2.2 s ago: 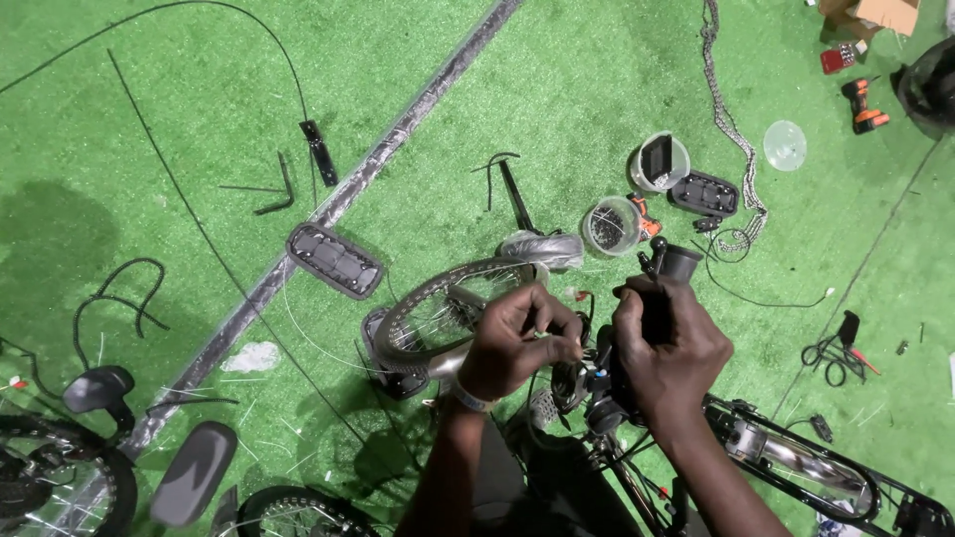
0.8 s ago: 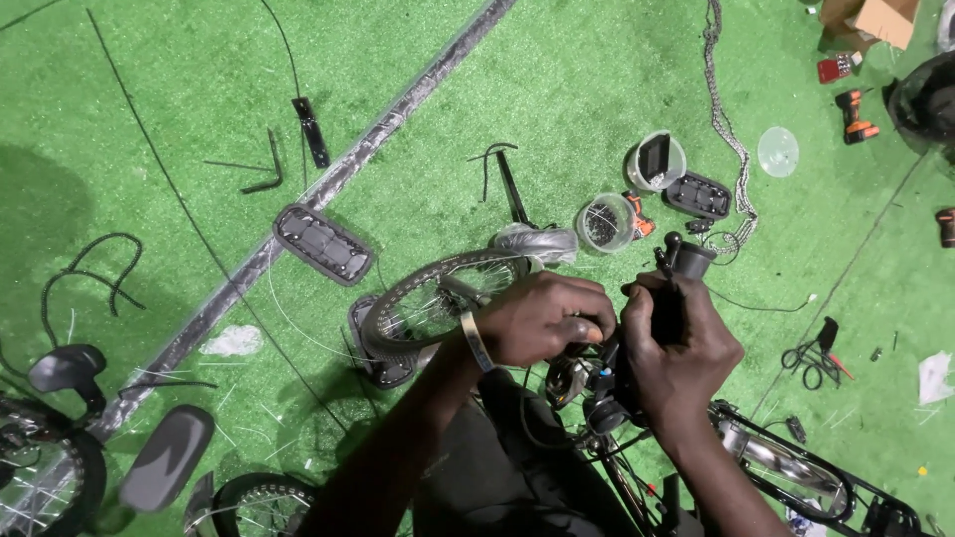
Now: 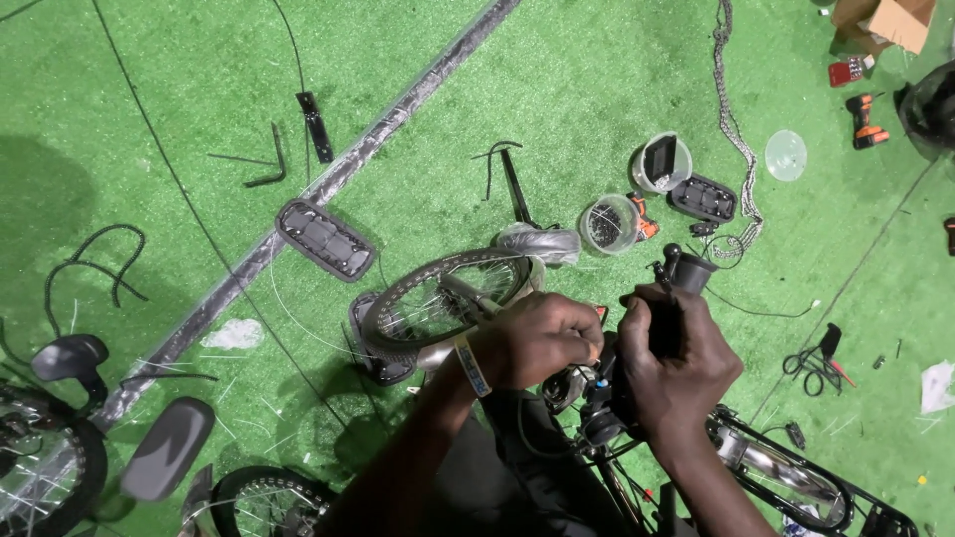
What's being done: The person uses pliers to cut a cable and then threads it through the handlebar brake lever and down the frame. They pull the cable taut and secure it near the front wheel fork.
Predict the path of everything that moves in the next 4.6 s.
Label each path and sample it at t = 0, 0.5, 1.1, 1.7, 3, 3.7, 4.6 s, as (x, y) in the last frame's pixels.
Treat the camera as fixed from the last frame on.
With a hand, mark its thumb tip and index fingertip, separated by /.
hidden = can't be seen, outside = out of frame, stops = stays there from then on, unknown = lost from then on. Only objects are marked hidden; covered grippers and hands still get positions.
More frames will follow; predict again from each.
black brake cable housing: hidden hidden hidden hidden (628, 484) (608, 472) outside
silver inner brake wire: hidden (594, 370) hidden hidden (610, 413) (605, 404) outside
left hand: (595, 358)/(593, 367) (593, 346)/(596, 351) (588, 340)/(588, 342) (590, 369)/(591, 362) (593, 407)/(598, 386) (552, 486)/(557, 490) outside
right hand: (642, 299)/(645, 292) (648, 295)/(653, 288) (641, 292)/(651, 286) (641, 297)/(658, 281) (640, 453)/(616, 463) (587, 492)/(582, 452) outside

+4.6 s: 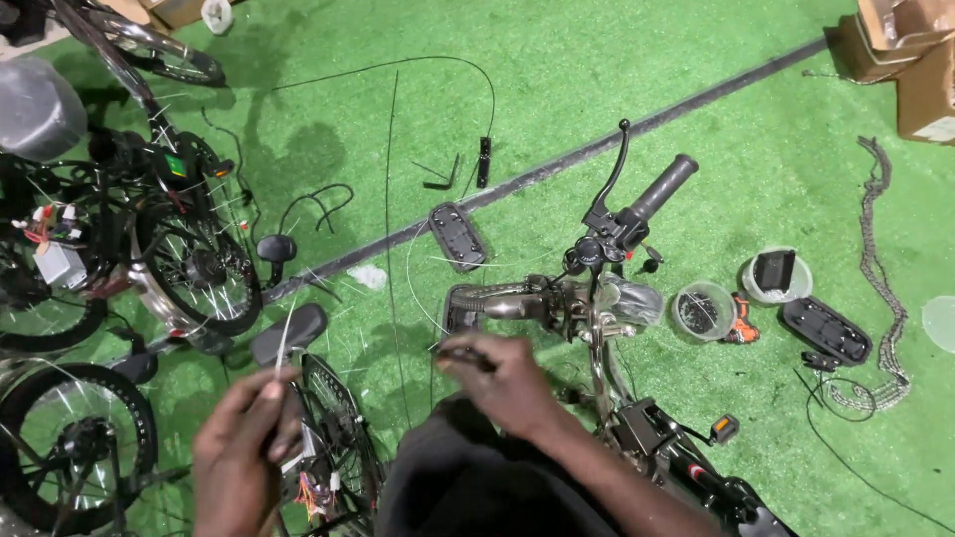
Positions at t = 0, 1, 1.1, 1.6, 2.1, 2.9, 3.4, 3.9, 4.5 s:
black brake cable housing: (469, 358) (517, 277) (514, 275) (438, 298) (478, 319) (464, 318) (461, 314) (474, 313) (471, 305)
silver inner brake wire: (284, 336) (424, 326) (413, 309) (357, 363) (388, 235) (364, 249) (379, 249) (409, 245) (393, 240)
left hand: (276, 397)/(300, 374) (308, 474)/(320, 488) (311, 477)/(322, 491) (339, 325)/(352, 310) (375, 224)/(385, 213) (346, 235)/(353, 224) (381, 247)/(388, 235) (426, 266)/(456, 267) (432, 287)/(442, 252)
right hand: (446, 365)/(438, 351) (554, 189)/(532, 200) (551, 184)/(530, 193) (432, 277)/(409, 285) (467, 312)/(449, 276) (457, 316)/(435, 282) (450, 312)/(427, 279) (462, 308)/(452, 282) (455, 297)/(442, 272)

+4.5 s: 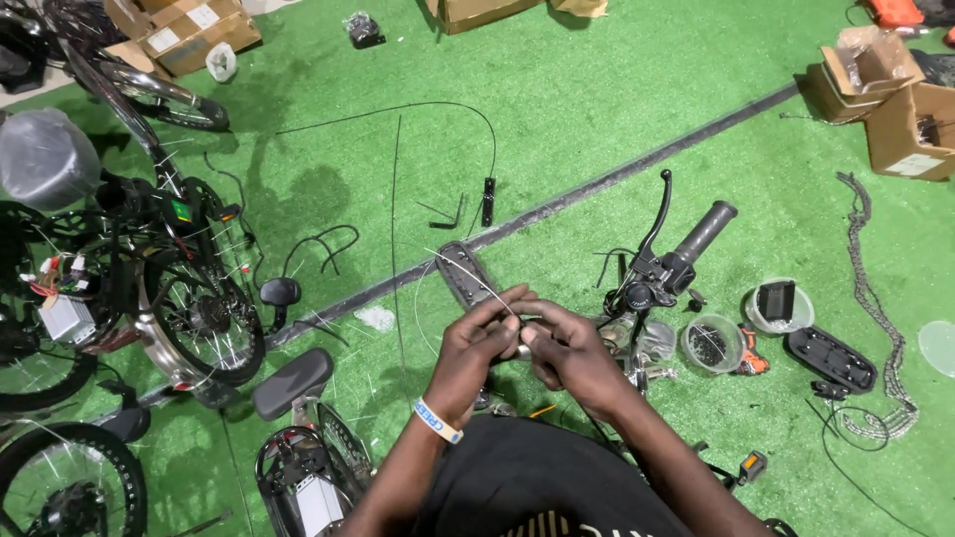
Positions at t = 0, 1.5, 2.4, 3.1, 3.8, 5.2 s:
black brake cable housing: (546, 342) (521, 343) (531, 361) (540, 377) (544, 385) (559, 371)
silver inner brake wire: (475, 279) (455, 293) (468, 303) (457, 318) (486, 313) (544, 314)
left hand: (516, 325)/(522, 290) (430, 292)/(472, 290) (472, 326)/(497, 313) (455, 279)/(486, 283) (509, 316)/(538, 323) (539, 322)/(542, 319)
right hand: (531, 334)/(515, 310) (505, 337)/(491, 330) (510, 354)/(500, 349) (514, 365)/(508, 364) (520, 354)/(511, 352) (552, 344)/(549, 343)

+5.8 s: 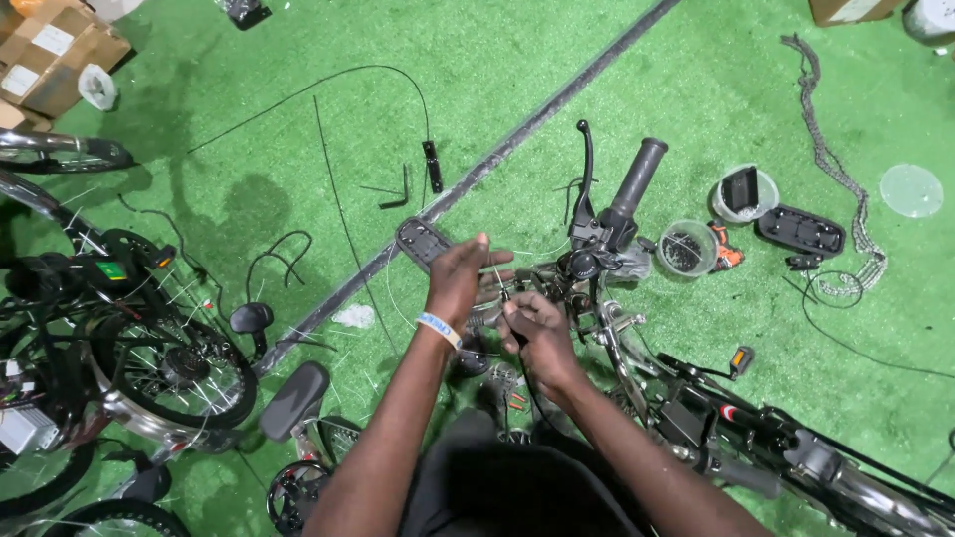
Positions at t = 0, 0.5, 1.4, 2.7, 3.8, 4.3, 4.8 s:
black brake cable housing: (522, 358) (504, 335) (517, 315) (550, 296) (487, 341) (517, 408) (455, 487)
silver inner brake wire: (497, 274) (535, 229) (551, 241) hidden hidden hidden hidden
left hand: (479, 238)/(488, 241) (497, 241)/(497, 236) (521, 245)/(528, 252) (548, 287)/(554, 291) (497, 399)/(504, 396) (562, 461)/(555, 451) (461, 512)/(467, 494)
right hand: (510, 302)/(507, 301) (503, 296)/(502, 294) (561, 254)/(551, 252) (559, 289)/(565, 279) (679, 498)/(660, 473) (584, 512)/(576, 473) (615, 473)/(608, 463)

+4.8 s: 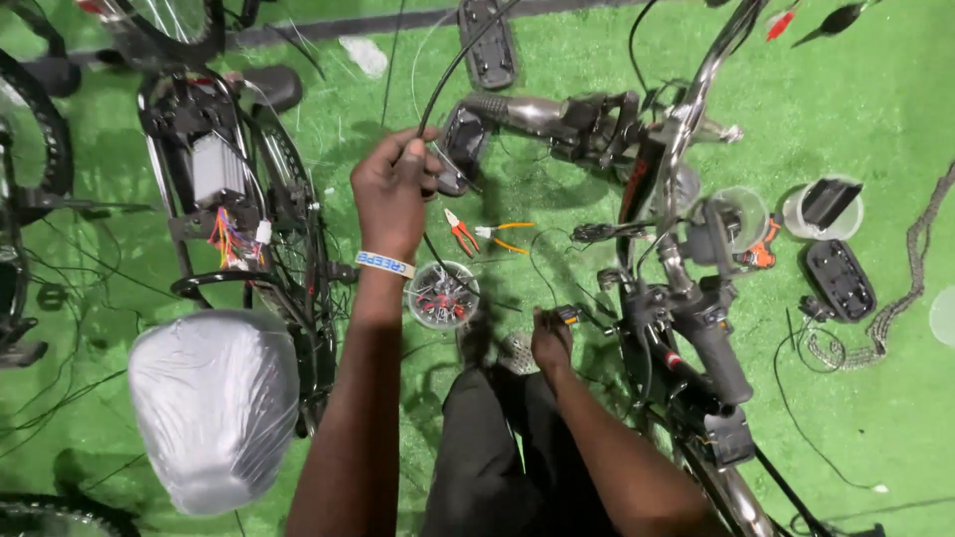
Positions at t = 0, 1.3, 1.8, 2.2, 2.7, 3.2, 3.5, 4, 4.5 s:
black brake cable housing: (427, 113) (438, 131) (400, 193) (516, 159) (416, 176) (424, 169) (424, 166) (421, 171) (418, 172)
silver inner brake wire: hidden hidden (507, 223) (564, 204) (524, 181) (543, 179) (547, 174) (542, 180) (544, 158)
left hand: (414, 144)/(432, 133) (504, 203)/(512, 208) (459, 210)/(471, 205) (553, 223)/(557, 216) (463, 204)/(471, 195) stops
right hand: (536, 322)/(536, 315) (543, 255)/(541, 259) (572, 229)/(565, 224) (572, 225)/(568, 214) (607, 225)/(599, 215) (599, 230)/(592, 218) (599, 227)/(590, 216) (599, 231)/(589, 221) (602, 202)/(596, 199)

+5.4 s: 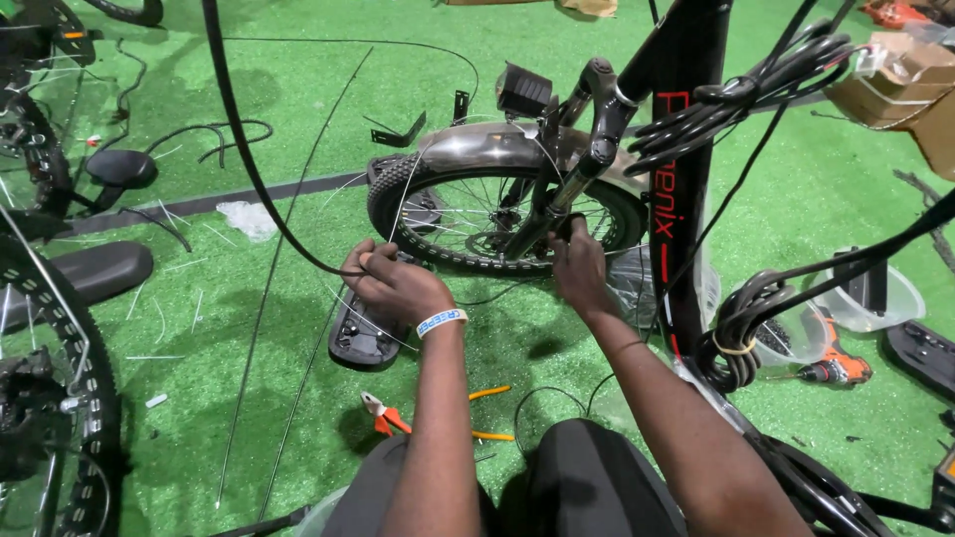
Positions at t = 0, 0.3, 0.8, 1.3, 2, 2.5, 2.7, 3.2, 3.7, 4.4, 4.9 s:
black brake cable housing: (246, 160) (265, 176) (256, 179) (268, 186) (289, 186) (313, 177) (324, 181) (313, 178) (376, 159) (568, 162) (572, 187)
silver inner brake wire: (463, 125) (464, 152) (458, 129) (455, 119) (461, 129) (472, 123) (460, 136) (487, 166) (573, 311) (579, 347) (590, 351)
left hand: (364, 257)/(371, 242) (365, 259)/(371, 244) (353, 263)/(355, 247) (354, 257)/(354, 244) (366, 257)/(372, 243) (401, 246)/(407, 231) (405, 252)/(412, 237) (399, 249)/(408, 234) (527, 231)/(538, 236) (566, 261)/(572, 227) (551, 273)/(544, 268)
right hand: (553, 236)/(557, 231) (570, 268)/(569, 271) (578, 247)/(580, 248) (576, 248)/(581, 238) (586, 253)/(586, 257) (572, 251)/(577, 242) (574, 258)/(579, 263) (577, 284)/(584, 285) (616, 419)/(618, 414) (597, 216)/(592, 227) (611, 216)/(598, 220)

